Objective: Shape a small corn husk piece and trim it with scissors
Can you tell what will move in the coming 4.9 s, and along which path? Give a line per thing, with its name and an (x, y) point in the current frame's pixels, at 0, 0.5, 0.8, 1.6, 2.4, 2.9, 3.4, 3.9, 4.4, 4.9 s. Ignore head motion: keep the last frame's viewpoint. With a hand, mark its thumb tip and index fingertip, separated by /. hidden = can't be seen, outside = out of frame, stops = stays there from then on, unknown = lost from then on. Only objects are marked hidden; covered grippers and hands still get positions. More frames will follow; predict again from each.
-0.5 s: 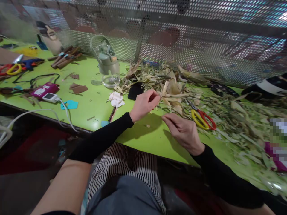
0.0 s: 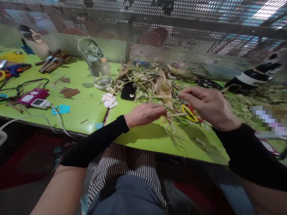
small rolled corn husk piece: (175, 115) (167, 101) (160, 96) (157, 94) (155, 97) (158, 98) (162, 110) (150, 121) (158, 118) (159, 117)
left hand: (160, 114)/(163, 116) (154, 99)/(153, 102) (152, 101)/(151, 104) (152, 99)/(150, 101) (147, 99)/(148, 101) (150, 102)/(150, 104) (151, 113)/(150, 113) (147, 122)/(145, 122) (154, 123)/(150, 124) (155, 121)/(153, 123)
right hand: (176, 94)/(178, 101) (152, 119)/(149, 122) (159, 114)/(156, 118) (153, 113)/(151, 114) (153, 111)/(152, 117) (161, 112)/(158, 114) (164, 114)/(161, 119) (152, 127)/(150, 123) (157, 130)/(155, 127) (159, 128)/(154, 124)

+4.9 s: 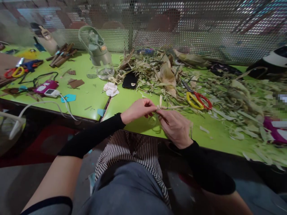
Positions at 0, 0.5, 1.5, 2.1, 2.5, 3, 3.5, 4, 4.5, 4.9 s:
small rolled corn husk piece: (160, 103) (156, 97) (164, 90) (161, 92) (157, 98) (151, 110) (153, 112) (156, 110) (164, 99) (162, 100)
left hand: (156, 107)/(153, 109) (152, 100)/(149, 101) (160, 96)/(155, 97) (160, 96)/(153, 99) (155, 100)/(154, 101) (149, 116)/(149, 118) (151, 115)/(150, 116) (159, 114)/(155, 114) (159, 102)/(155, 103) (160, 102)/(156, 102)
right hand: (160, 115)/(154, 111) (165, 119)/(164, 117) (160, 100)/(159, 100) (158, 100)/(156, 97) (159, 101)/(156, 100) (153, 112)/(153, 115) (152, 112)/(152, 113) (156, 110)/(155, 111) (183, 100)/(179, 100) (156, 114)/(160, 107)

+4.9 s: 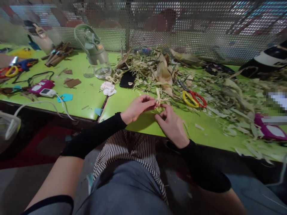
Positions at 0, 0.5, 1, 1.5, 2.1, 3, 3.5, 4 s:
small rolled corn husk piece: (158, 99) (156, 100) (158, 100) (158, 100) (153, 105) (152, 106) (149, 104) (149, 103)
left hand: (156, 101)/(153, 101) (156, 103)/(151, 103) (158, 104)/(153, 104) (158, 105)/(154, 106) (145, 110)/(147, 112) (148, 111)/(147, 111) (149, 109)/(146, 109) (149, 112)/(146, 111)
right hand: (153, 113)/(157, 106) (165, 107)/(160, 110) (159, 110)/(156, 109) (159, 110)/(156, 107) (150, 115)/(146, 112) (151, 112)/(152, 115) (153, 113)/(152, 116) (148, 107)/(150, 110)

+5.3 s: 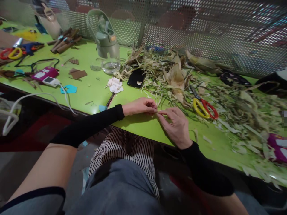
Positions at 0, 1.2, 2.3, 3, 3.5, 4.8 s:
small rolled corn husk piece: (157, 110) (166, 111) (165, 106) (165, 109) (156, 111) (160, 110)
left hand: (158, 111)/(155, 110) (160, 110)/(163, 110) (158, 108)/(153, 111) (166, 104)/(160, 110) (155, 103)/(151, 109) (161, 112)/(157, 106)
right hand: (158, 113)/(156, 115) (158, 111)/(159, 114) (167, 113)/(167, 114) (171, 108)/(171, 110) (161, 112)/(160, 115) (162, 110)/(162, 112)

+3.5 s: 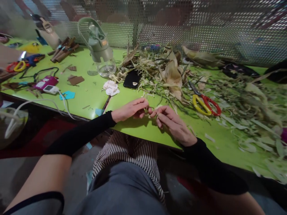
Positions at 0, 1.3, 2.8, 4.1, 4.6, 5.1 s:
small rolled corn husk piece: (152, 111) (156, 110) (157, 110) (151, 105) (156, 102) (157, 109)
left hand: (150, 103)/(147, 109) (158, 111)/(153, 105) (152, 110)/(153, 111) (147, 98)/(146, 100) (151, 100)/(145, 103) (163, 102)/(155, 104)
right hand: (156, 111)/(156, 115) (158, 109)/(158, 111) (156, 108)/(159, 112) (152, 113)/(156, 120) (163, 110)/(165, 115) (168, 106)/(169, 110)

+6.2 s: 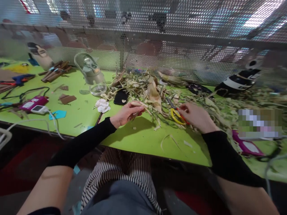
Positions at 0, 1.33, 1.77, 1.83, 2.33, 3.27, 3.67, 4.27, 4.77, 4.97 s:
small rolled corn husk piece: (140, 105) (138, 106) (139, 107) (139, 107) (140, 109) (141, 110) (141, 112) stops
scissors with red and yellow handles: (177, 113) hidden (175, 140) (175, 140) (175, 140) (177, 141) (176, 144) (179, 148) (176, 144) (176, 144)
left hand: (146, 108)/(141, 107) (145, 110)/(143, 105) (145, 112)/(144, 107) (146, 112)/(145, 107) (146, 113)/(145, 108) (146, 116)/(146, 112) (146, 117)/(146, 112) (145, 121)/(148, 112) (146, 120)/(147, 112) (147, 119)/(147, 111)

